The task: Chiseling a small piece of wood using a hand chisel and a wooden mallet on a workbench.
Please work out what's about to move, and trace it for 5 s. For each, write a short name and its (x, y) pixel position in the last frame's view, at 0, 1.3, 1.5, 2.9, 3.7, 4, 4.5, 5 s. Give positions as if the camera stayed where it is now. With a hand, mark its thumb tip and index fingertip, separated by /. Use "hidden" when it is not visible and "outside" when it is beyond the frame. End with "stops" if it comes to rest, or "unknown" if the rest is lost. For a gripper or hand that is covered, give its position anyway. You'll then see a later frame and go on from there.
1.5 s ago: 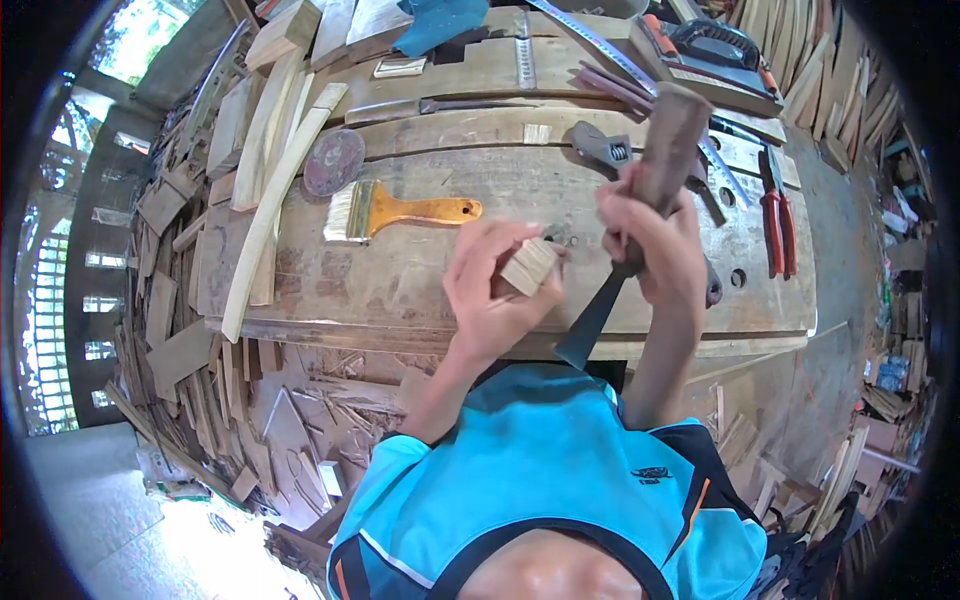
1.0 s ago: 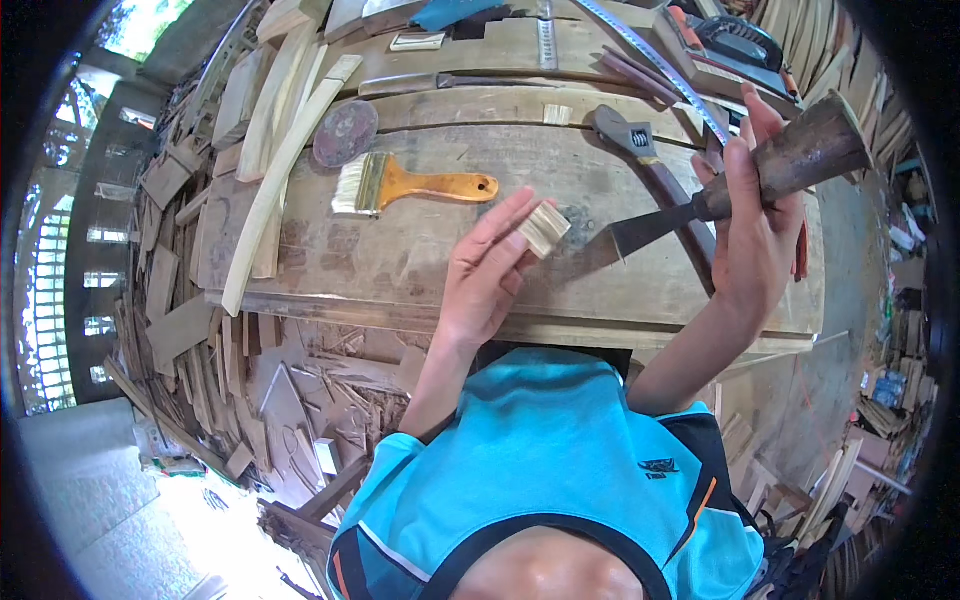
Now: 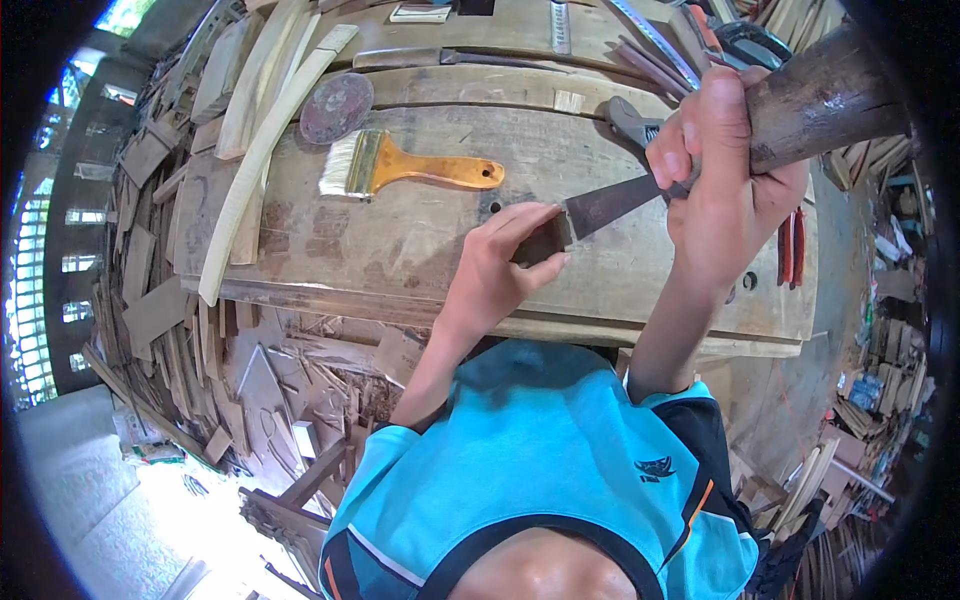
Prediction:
wooden-handled chisel: (742, 138) (706, 100) (711, 109) (715, 93) (690, 80) (665, 84) (751, 94) (652, 103)
small wooden block: (546, 235) (544, 232) (547, 232) (565, 229) (569, 223) (584, 230) (592, 208) (577, 208)
left hand: (562, 261)/(555, 209) (563, 252)/(558, 208) (565, 252)/(560, 206) (577, 255)/(574, 209) (585, 245)/(582, 203) (595, 251)/(591, 211) (602, 244)/(595, 199) (595, 237)/(586, 196)
right hand: (727, 80)/(714, 81) (641, 34)/(661, 61) (651, 29)/(669, 64) (646, 9)/(681, 59) (616, 3)/(655, 47) (594, 27)/(648, 36) (657, 24)/(683, 36) (599, 52)/(639, 53)

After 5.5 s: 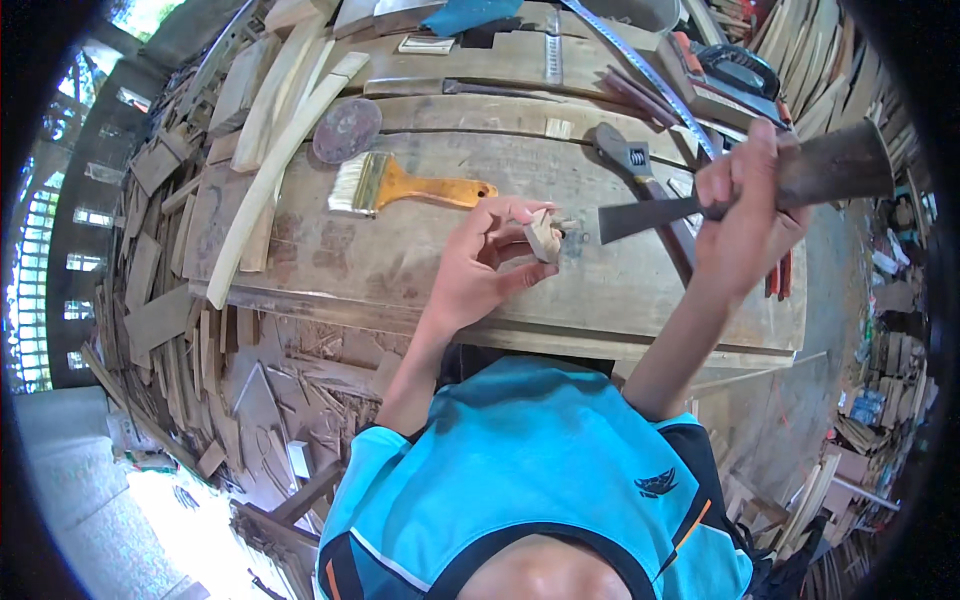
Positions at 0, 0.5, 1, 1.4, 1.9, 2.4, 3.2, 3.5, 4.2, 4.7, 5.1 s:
wooden-handled chisel: (746, 186) (630, 211) (632, 214) (641, 231) (657, 219) (721, 167) (737, 191) (746, 213) (757, 227) (750, 221) (714, 170)
small wooden block: (542, 237) (567, 242) (576, 248) (571, 264) (528, 212) (542, 256) (545, 252) (539, 248) (538, 248) (552, 265) (554, 266)
left hand: (548, 274)/(531, 217) (562, 289)/(552, 215) (560, 298)/(562, 227) (554, 311)/(562, 234) (495, 220)/(522, 171) (559, 280)/(548, 234) (541, 284)/(545, 224) (527, 274)/(535, 214) (520, 250)/(529, 211) (563, 281)/(569, 235) (567, 287)/(571, 238)
right hand: (756, 126)/(761, 140) (579, 209)/(596, 198) (588, 220)/(590, 208) (594, 254)/(597, 238) (619, 198)/(618, 196) (737, 91)/(727, 56) (778, 128)/(769, 113) (797, 157)/(788, 144) (812, 184)/(799, 157) (798, 171)/(783, 150) (729, 86)/(729, 85)

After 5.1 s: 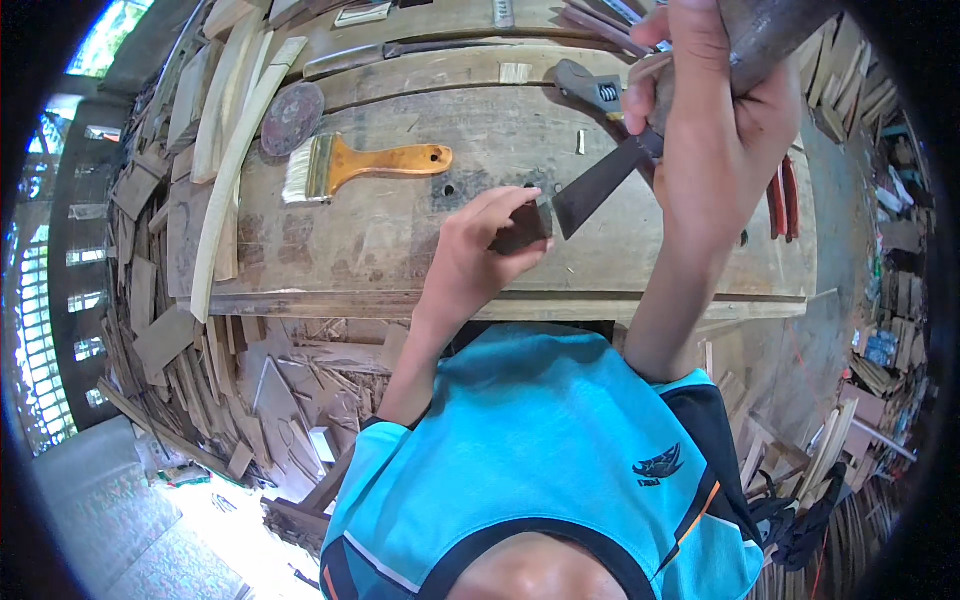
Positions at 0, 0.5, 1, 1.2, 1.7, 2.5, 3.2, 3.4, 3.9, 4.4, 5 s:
wooden-handled chisel: (693, 93) (677, 88) (674, 87) (690, 93) (684, 90) (725, 124) (767, 168) (790, 189) (735, 167) (743, 176) (760, 219)
small wooden block: (526, 225) (524, 224) (523, 224) (523, 224) (523, 223) (537, 217) (518, 214) (532, 210) (530, 185) (550, 213) (551, 234)
left hand: (545, 245)/(540, 192) (540, 246)/(539, 194) (539, 246)/(538, 193) (539, 246)/(539, 193) (540, 245)/(537, 195) (548, 238)/(545, 190) (540, 237)/(535, 188) (548, 234)/(540, 183) (541, 206)/(526, 166) (563, 231)/(562, 175) (563, 257)/(556, 211)
right hand: outside outside outside outside outside (684, 45)/(715, 32) (752, 113)/(769, 77) (804, 134)/(818, 109) (718, 128)/(745, 87) (774, 127)/(798, 88) (816, 185)/(816, 135)

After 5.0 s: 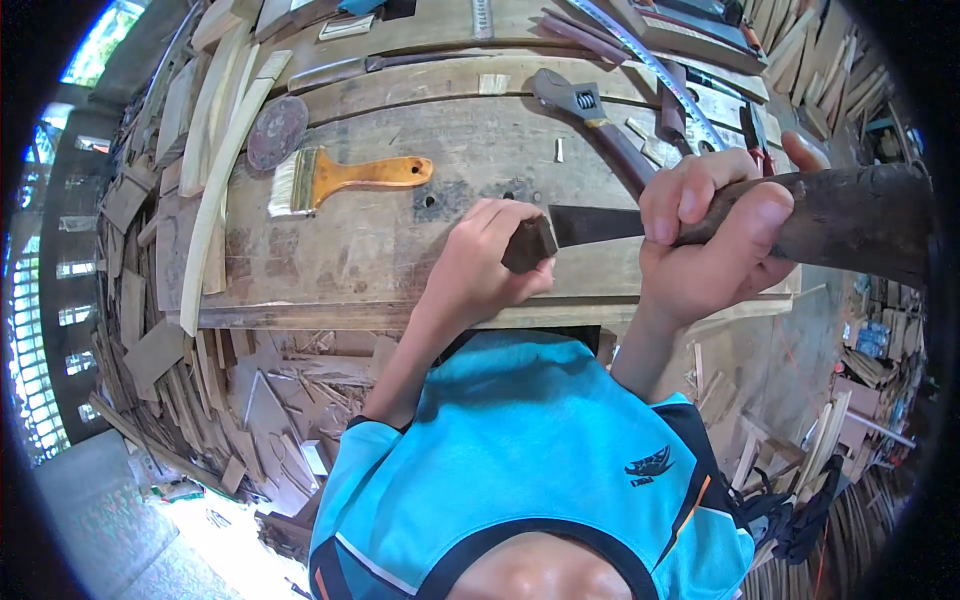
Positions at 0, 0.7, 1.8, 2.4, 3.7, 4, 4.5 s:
wooden-handled chisel: (735, 217) (728, 178) (723, 111) (676, 104) (768, 142) (766, 184) (601, 177)
small wooden block: (531, 242) (535, 237) (534, 205) (545, 218) (530, 214) (522, 222) (515, 223)
left hand: (544, 264)/(536, 219) (549, 261)/(538, 218) (547, 241)/(533, 200) (561, 244)/(544, 211) (529, 242)/(519, 193) (514, 261)/(502, 188) (506, 210)/(527, 175)
right hand: (789, 180)/(790, 131) (712, 130)/(737, 99) (624, 62)/(671, 57) (613, 47)/(657, 45) (753, 68)/(754, 86) (724, 126)/(741, 116) (547, 190)/(568, 152)

